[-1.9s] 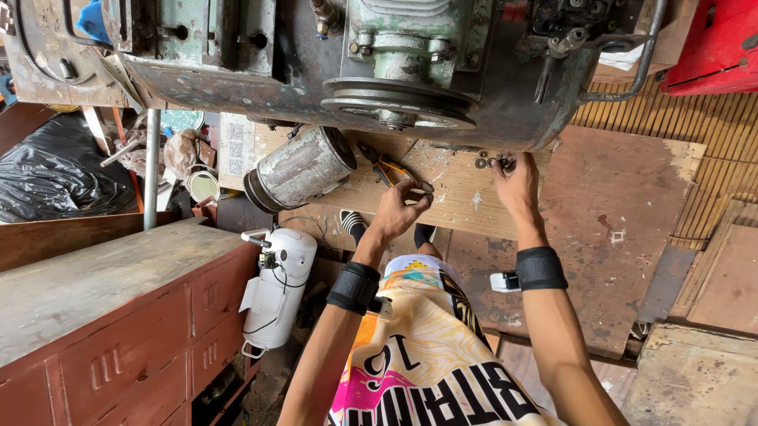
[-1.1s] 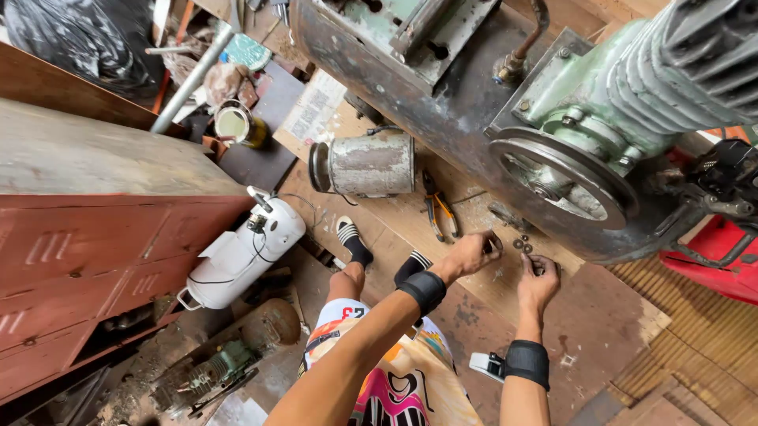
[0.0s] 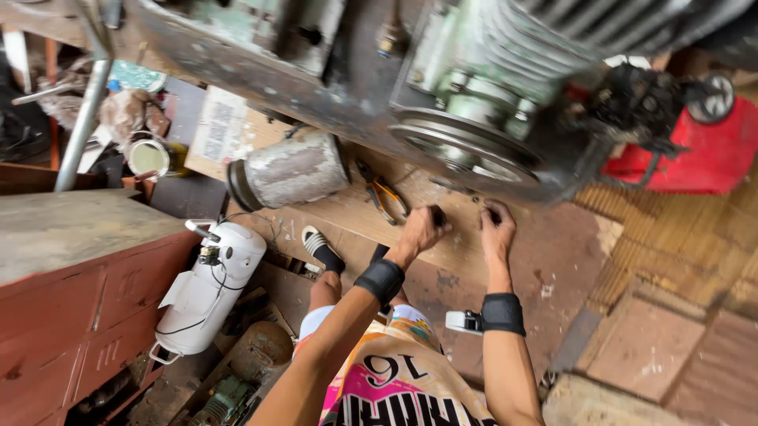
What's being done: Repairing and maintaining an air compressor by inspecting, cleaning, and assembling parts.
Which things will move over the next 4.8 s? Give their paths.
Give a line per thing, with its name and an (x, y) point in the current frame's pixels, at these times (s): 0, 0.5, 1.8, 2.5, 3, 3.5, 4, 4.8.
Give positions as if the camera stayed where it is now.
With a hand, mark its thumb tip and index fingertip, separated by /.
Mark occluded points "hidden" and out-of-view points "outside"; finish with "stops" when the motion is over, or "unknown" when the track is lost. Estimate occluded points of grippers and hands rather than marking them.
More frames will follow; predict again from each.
handful of nuts and washers: (464, 217) (373, 248) hidden hidden hidden (183, 29) (176, 16) (182, 15)
left hand: (450, 223)/(442, 217) (373, 265)/(370, 257) outside outside outside (166, 20)/(167, 10) (145, 4)/outside (113, 19)/(112, 8)
right hand: (482, 209)/(485, 203) (476, 212)/(480, 213) (227, 188)/(231, 186) (165, 127)/(171, 130) (156, 91)/(165, 96) (159, 4)/(165, 4) (167, 14)/outside outside

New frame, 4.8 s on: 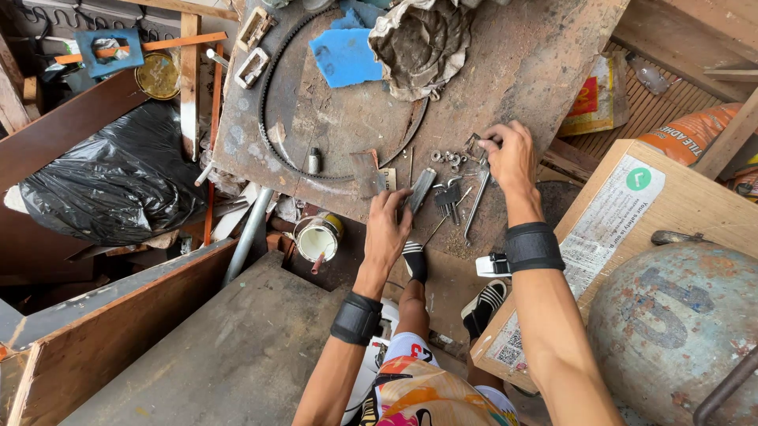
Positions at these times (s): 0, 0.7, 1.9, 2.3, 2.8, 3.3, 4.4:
small bent metal clip: (476, 144) (493, 151) (542, 136) stops
left hand: (408, 208)/(408, 192) (444, 229)/(440, 222) (426, 221)/(416, 205) (410, 210)/(405, 201) (400, 269)/(405, 250) (490, 379)/(495, 364) outside
right hand: (483, 144)/(486, 137) (480, 169)/(502, 165) (497, 190)/(506, 190) (471, 212)/(485, 207) (454, 263)/(449, 238) outside/(510, 424) outside/(674, 415)

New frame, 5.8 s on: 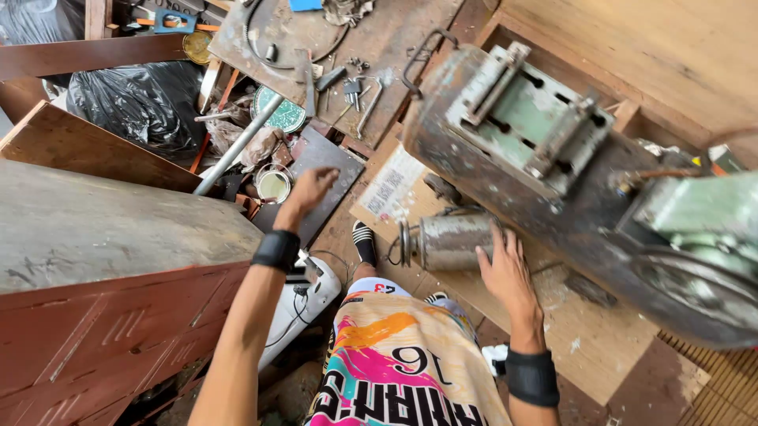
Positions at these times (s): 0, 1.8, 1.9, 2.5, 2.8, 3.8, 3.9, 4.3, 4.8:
blue foam pad: (306, 5) outside outside (420, 144) (486, 198) (522, 136) (494, 151) (506, 136) (485, 167)
left hand: (336, 173)/(335, 171) (321, 0)/outside outside (386, 182)/(380, 161) (450, 240)/(464, 215) (464, 125)/(478, 83) (462, 126)/(479, 84) (399, 128)/(420, 101) (391, 155)/(407, 148)

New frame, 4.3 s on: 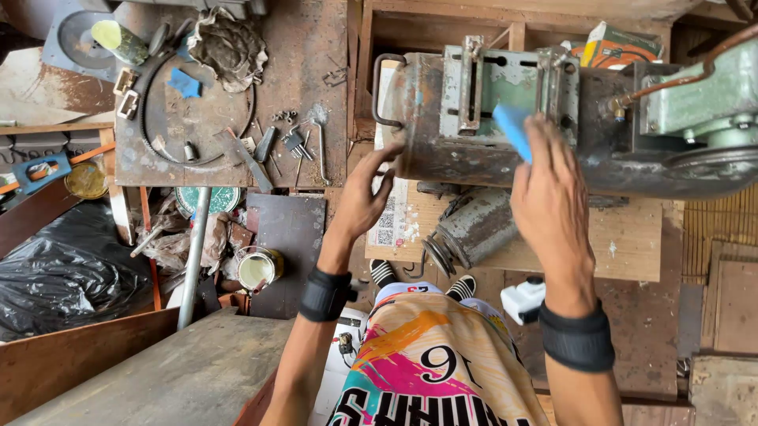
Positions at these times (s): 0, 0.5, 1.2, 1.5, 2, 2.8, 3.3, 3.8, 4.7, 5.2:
blue foam pad: (514, 133) (505, 167) (582, 189) (558, 234) (569, 206) (562, 177) (566, 182) (557, 188) (557, 186) (540, 195)
slotted metal mounting rail: (550, 90) (550, 90) (550, 90) (550, 90) (514, 98) (516, 91) (527, 92) (528, 101) stops
left hand: (393, 176)/(402, 142) (404, 206)/(413, 190) (441, 212)/(450, 203) (503, 176)/(501, 166) (530, 96)/(517, 97) (539, 89)/(528, 98) (532, 117)/(531, 101) (531, 135)/(530, 110) (529, 131)/(532, 112) (535, 137)/(536, 112)
right hand: (522, 163)/(529, 120) (525, 188)/(522, 158) (591, 186)/(581, 183) (576, 194)/(573, 201) (584, 165)/(587, 153) (576, 129)/(577, 120) (577, 135)/(578, 127) (568, 140)/(571, 131) (571, 142)/(572, 137) (542, 152)/(554, 139)

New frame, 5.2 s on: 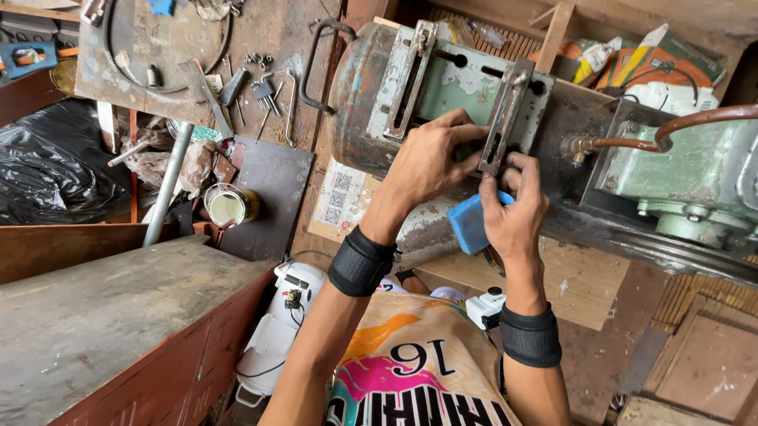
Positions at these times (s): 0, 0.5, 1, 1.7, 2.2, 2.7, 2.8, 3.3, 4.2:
blue foam pad: (475, 221) (478, 228) (479, 231) (513, 215) (513, 216) (510, 222) (511, 219) (511, 225) (511, 226)
right hand: (489, 176)/(506, 164) (490, 178)/(508, 168) (490, 183)/(527, 153) (515, 169)/(508, 189) (511, 168)/(512, 202) (508, 172)/(509, 206) (508, 173)/(509, 207) (511, 175)/(500, 195) (513, 173)/(492, 182)

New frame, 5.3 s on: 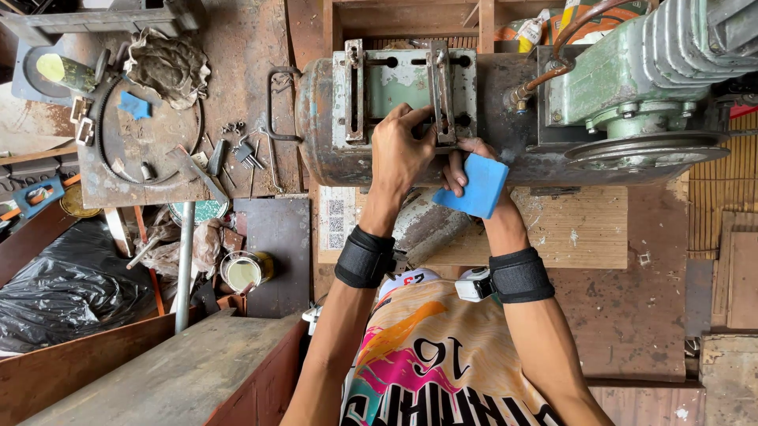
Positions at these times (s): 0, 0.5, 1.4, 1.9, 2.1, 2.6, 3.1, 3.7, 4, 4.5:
blue foam pad: (477, 187) (479, 187) (470, 190) (467, 186) (468, 183) (464, 185) (463, 191) (482, 189) (500, 185) (509, 188)
slotted metal mounting rail: (441, 93) (445, 93) (483, 96) (477, 95) (479, 93) (475, 92) (479, 94) (469, 91) (475, 88) (480, 94)
left hand: (436, 125)/(431, 105) (436, 129)/(439, 106) (465, 127)/(470, 111) (456, 121)/(458, 87) (465, 112)/(460, 82) (465, 95)/(455, 79) (477, 108)/(465, 98) (467, 100)/(458, 96) (472, 98)/(462, 92) (474, 102)/(467, 97)
right hand: (466, 140)/(464, 167) (469, 139)/(460, 162) (484, 133)/(487, 123) (481, 136)/(486, 120) (485, 131)/(487, 114) (475, 135)/(487, 112) (476, 138)/(488, 115) (491, 134)/(471, 133) (492, 137)/(466, 130) (496, 137)/(471, 124)

